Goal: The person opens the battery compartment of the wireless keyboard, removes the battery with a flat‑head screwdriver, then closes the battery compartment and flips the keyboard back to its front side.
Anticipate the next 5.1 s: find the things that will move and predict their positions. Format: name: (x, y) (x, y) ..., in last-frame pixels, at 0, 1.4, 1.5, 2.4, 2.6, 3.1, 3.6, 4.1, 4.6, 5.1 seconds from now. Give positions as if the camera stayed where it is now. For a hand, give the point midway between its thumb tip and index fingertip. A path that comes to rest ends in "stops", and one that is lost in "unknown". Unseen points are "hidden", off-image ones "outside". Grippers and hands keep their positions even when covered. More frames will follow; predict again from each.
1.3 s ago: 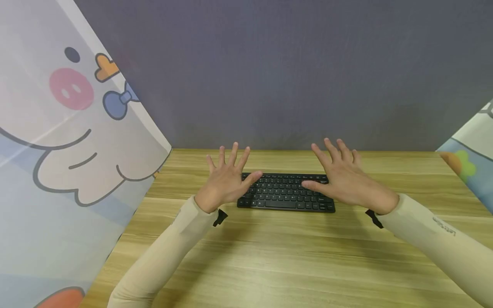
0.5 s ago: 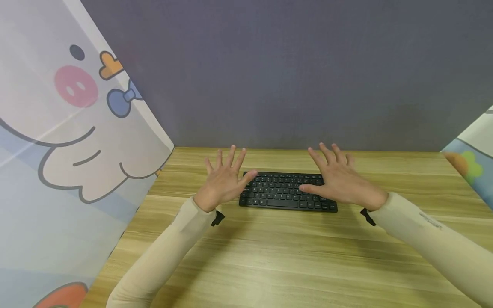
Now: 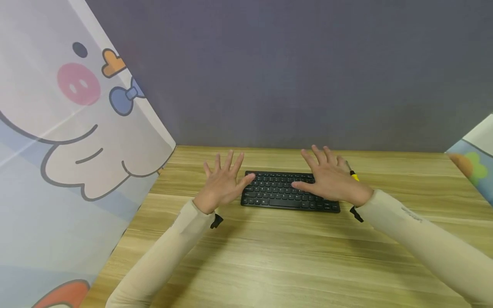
black wireless keyboard: (290, 191) (290, 191) (288, 189) (288, 187) (289, 183) (284, 178) (275, 170) (267, 164) (266, 159) (273, 159)
left hand: (248, 164) (238, 184) (238, 185) (237, 188) (237, 187) (238, 185) (239, 185) (254, 183) (262, 185) (270, 187)
right hand: (300, 167) (266, 189) (265, 190) (264, 188) (266, 182) (264, 172) (260, 160) (261, 152) (265, 147) (274, 147)

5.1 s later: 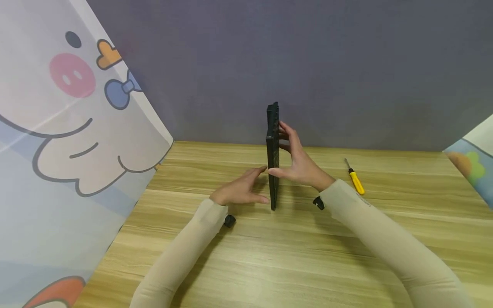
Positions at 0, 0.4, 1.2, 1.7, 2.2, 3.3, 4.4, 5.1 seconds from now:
black wireless keyboard: (273, 156) (278, 156) (284, 157) (289, 157) (295, 157) (294, 165) (289, 181) (285, 184)
left hand: (269, 184) (273, 184) (277, 184) (278, 184) (279, 184) (265, 180) (260, 184) (260, 184)
right hand: (274, 143) (281, 144) (295, 132) (301, 131) (309, 131) (332, 151) (328, 183) (326, 192)

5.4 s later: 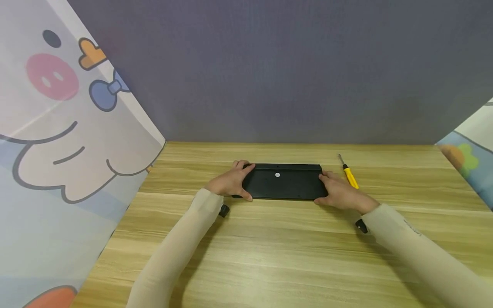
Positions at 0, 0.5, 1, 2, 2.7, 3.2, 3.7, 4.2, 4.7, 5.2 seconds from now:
left hand: (254, 183) (254, 181) (244, 180) (243, 181) unknown

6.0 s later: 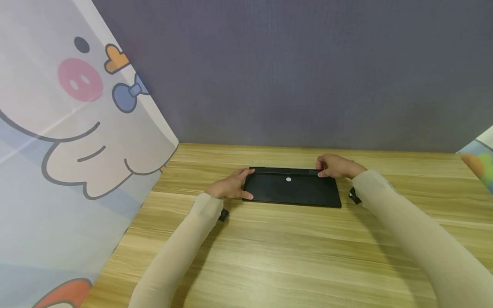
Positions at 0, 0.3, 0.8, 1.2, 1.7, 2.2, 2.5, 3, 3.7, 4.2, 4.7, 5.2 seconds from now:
small black battery cover: (317, 172) (317, 172) (316, 166) (315, 161) stops
yellow-handled screwdriver: hidden hidden hidden hidden hidden hidden (363, 180) (363, 180) (362, 177) (362, 155) (356, 153) (357, 153)
right hand: (322, 174) (322, 174) (323, 167) (320, 162) (320, 159) (325, 156) (346, 163) (367, 184) (370, 183) (372, 165) (368, 161) (372, 153)

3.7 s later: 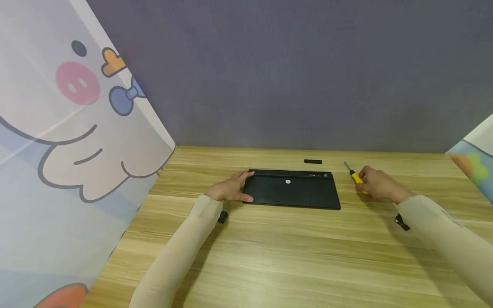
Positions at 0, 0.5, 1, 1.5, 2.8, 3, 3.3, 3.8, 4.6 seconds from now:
yellow-handled screwdriver: (356, 178) (356, 156) (350, 154) (351, 155) (328, 161) (327, 161) (329, 160) (330, 158) (336, 161)
right hand: (364, 183) (365, 166) (362, 162) (366, 155) (334, 152) (333, 152) (335, 150) (340, 148) (353, 153)

